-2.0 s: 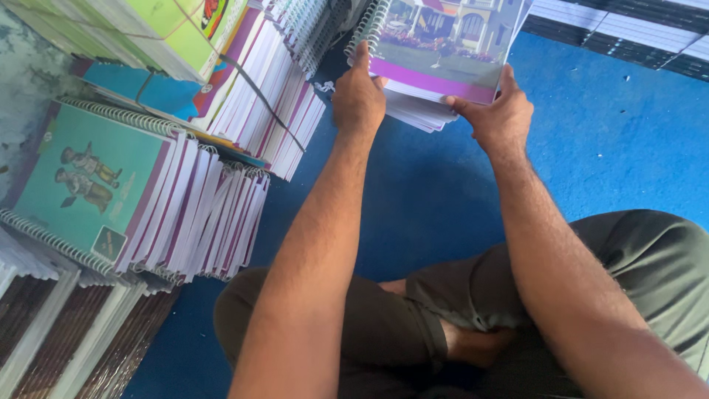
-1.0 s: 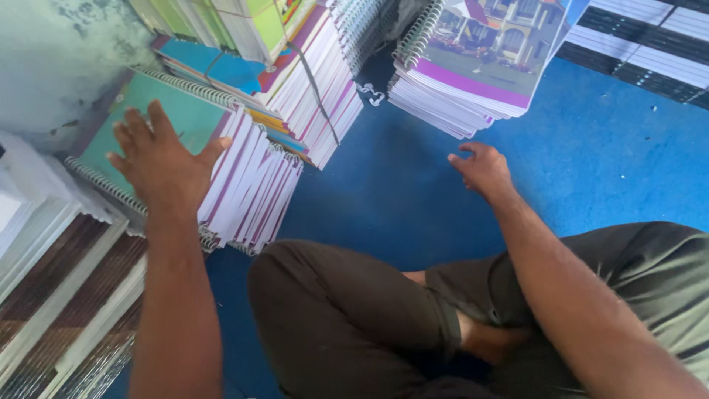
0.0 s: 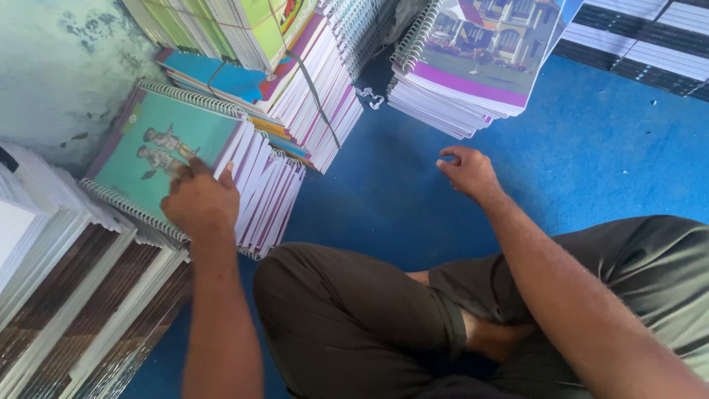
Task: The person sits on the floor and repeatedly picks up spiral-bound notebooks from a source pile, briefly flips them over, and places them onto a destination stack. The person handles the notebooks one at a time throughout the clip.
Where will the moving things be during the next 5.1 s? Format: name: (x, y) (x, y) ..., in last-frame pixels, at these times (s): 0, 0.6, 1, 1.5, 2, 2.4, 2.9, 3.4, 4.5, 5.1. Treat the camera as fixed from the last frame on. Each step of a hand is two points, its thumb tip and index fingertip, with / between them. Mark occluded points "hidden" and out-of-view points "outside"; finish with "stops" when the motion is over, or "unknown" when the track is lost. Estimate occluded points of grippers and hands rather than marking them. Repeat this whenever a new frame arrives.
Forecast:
teal spiral notebook with cartoon boys: (164, 155) (188, 164) (187, 168) (195, 173) (171, 168) (135, 142) (179, 104) (324, 99) (461, 62) (484, 81)
left hand: (230, 169)/(191, 160) (256, 195)/(230, 176) (216, 201)/(256, 184) (235, 193)/(244, 183) (226, 193)/(234, 176) (233, 188)/(237, 172) (291, 182)/(268, 153) (369, 197)/(368, 173) (374, 166)/(358, 133) (409, 143)/(390, 122)
right hand: (441, 163)/(444, 154) (440, 164)/(443, 154) (438, 166)/(441, 157) (435, 167)/(439, 157) (438, 169)/(440, 158) (437, 168)/(440, 158) (432, 155)/(431, 145) (443, 155)/(412, 130) (494, 122)/(498, 87) (515, 121)/(513, 104)

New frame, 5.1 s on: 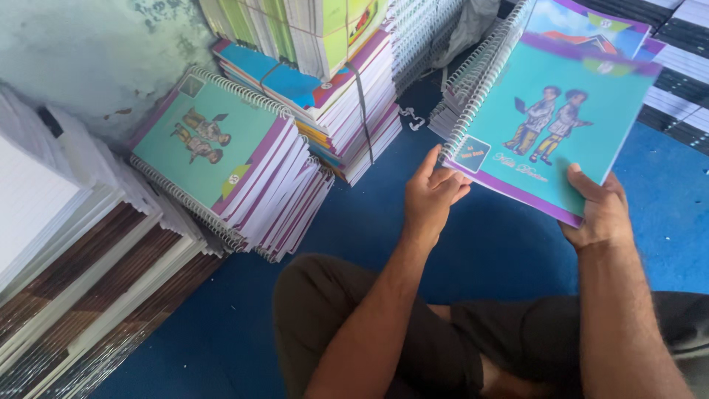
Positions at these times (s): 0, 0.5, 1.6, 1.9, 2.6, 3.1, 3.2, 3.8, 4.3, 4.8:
teal spiral notebook with cartoon boys: (552, 124) (559, 119) (582, 83) (566, 81) (545, 98) stops
teal spiral notebook with cartoon boys: (205, 141) (205, 141) (205, 141) (205, 141) (205, 141) (205, 141) (205, 141) (209, 145) (228, 153) (212, 164)
left hand: (461, 173)/(440, 147) (499, 207)/(485, 173) (507, 209)/(500, 166) (479, 189)/(468, 153) (294, 159)/(242, 130) (291, 164)/(231, 138) (291, 169)/(238, 140) (268, 160)/(255, 150) (289, 176)/(281, 167) (278, 155)/(265, 158)
right hand: (571, 168)/(570, 150) (567, 165)/(559, 148) (581, 159)/(591, 144) (575, 161)/(619, 149) (498, 180)/(576, 142) (430, 222)/(468, 159) (434, 220)/(471, 158) (449, 206)/(492, 149) (448, 207)/(483, 152) (445, 210)/(474, 158)

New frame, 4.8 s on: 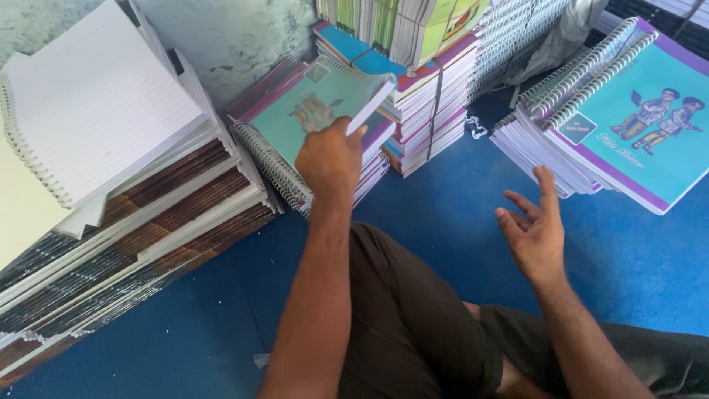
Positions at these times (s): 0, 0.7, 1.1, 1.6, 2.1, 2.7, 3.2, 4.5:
teal spiral notebook with cartoon boys: (645, 120) (645, 120) (645, 120) (645, 120) (645, 120) (645, 120) (701, 99) outside
teal spiral notebook with cartoon boys: (319, 116) (365, 150) (379, 152) (468, 172) (535, 186) (523, 170) (538, 174) (569, 151)
left hand: (361, 129)/(348, 130) (420, 172)/(415, 162) (361, 179)/(344, 163) (390, 159)/(340, 141) (429, 182)/(440, 166) (443, 190)/(450, 174) (461, 191)/(468, 179) (528, 185)/(525, 168)
right hand: (501, 214)/(542, 169) (419, 162)/(402, 154) (431, 173)/(432, 144) (549, 183)/(538, 154) (653, 204)/(636, 175) (640, 202)/outside (634, 186)/(682, 163) (597, 216)/(566, 202)

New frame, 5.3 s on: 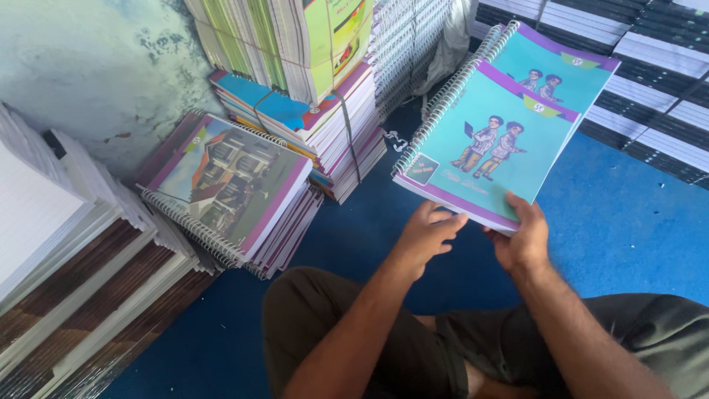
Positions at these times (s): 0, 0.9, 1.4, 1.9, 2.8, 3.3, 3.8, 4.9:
teal spiral notebook with cartoon boys: (490, 146) (505, 132) (516, 119) (528, 112) (539, 98) (536, 94) (531, 93) (531, 93)
spiral notebook with house cover: (229, 181) (229, 181) (229, 181) (229, 181) (229, 181) (229, 181) (230, 178) (208, 152)
left hand: (466, 215)/(452, 203) (454, 232)/(441, 212) (457, 234)/(447, 216) (459, 236)/(453, 220) (457, 241)/(456, 225) (386, 198)/(377, 187) (264, 202)/(281, 203) (267, 198)/(275, 185)
right hand: (514, 194)/(503, 187) (505, 188)/(485, 183) (539, 162)/(508, 168) (520, 172)/(535, 150) (518, 173)/(583, 138) (517, 167)/(586, 137) (474, 207)/(513, 181) (466, 199)/(472, 178)

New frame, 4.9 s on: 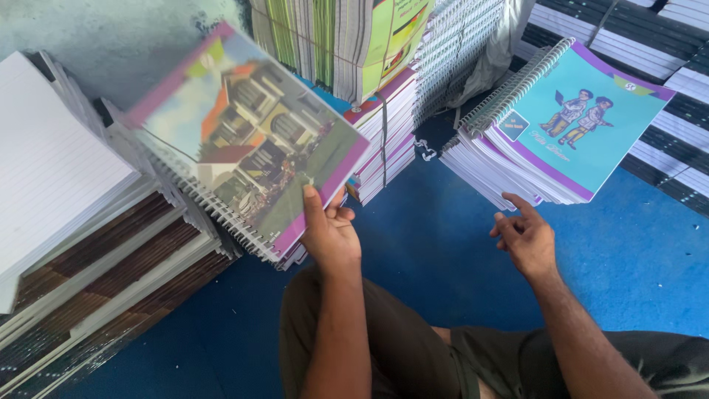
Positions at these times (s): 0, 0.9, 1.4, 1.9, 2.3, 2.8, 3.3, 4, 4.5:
spiral notebook with house cover: (249, 139) (391, 123) (528, 146) (578, 135) (616, 127) (554, 138) (569, 134) (598, 121) (642, 115)
left hand: (306, 190)/(312, 179) (414, 221)/(412, 201) (461, 248)/(462, 236) (448, 228)/(447, 211) (454, 225)/(442, 191) (444, 221)/(444, 197) (440, 220)/(444, 201) (447, 225)/(451, 208) (449, 229)/(452, 212)
right hand: (498, 217)/(506, 197) (509, 218)/(496, 191) (535, 235)/(520, 203) (559, 224)/(558, 192) (595, 205)/(606, 177) (604, 187)/(596, 168) (618, 175)/(609, 162) (621, 165)/(621, 142) (615, 162)/(619, 138)

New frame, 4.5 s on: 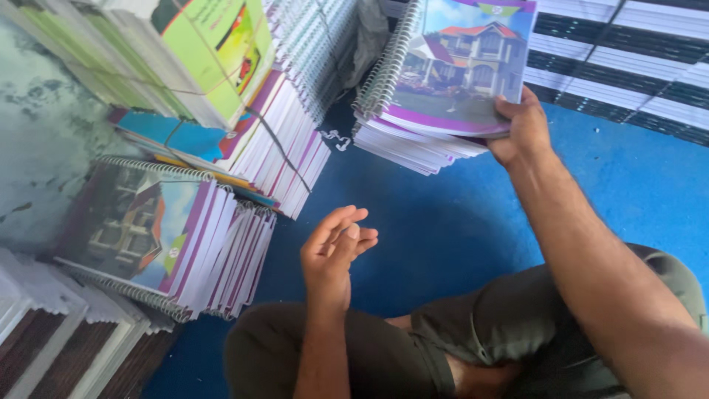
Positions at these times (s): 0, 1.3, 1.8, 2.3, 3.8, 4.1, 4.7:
spiral notebook with house cover: (463, 67) (467, 63) (428, 98) stops
spiral notebook with house cover: (133, 225) (133, 225) (133, 225) (133, 225) (158, 224) (173, 242) (214, 252)
left hand: (354, 228)/(354, 207) (317, 195)/(286, 157) (260, 212)/(213, 186) (233, 218)/(168, 202) (214, 242)/(204, 234) (242, 246)/(239, 240) (293, 267)/(282, 250)
right hand: (497, 98)/(494, 74) (461, 134)/(462, 121) (444, 152)/(449, 128) (429, 157)/(437, 119) (400, 186)/(400, 143) (371, 222)/(373, 178) (321, 267)/(307, 231)

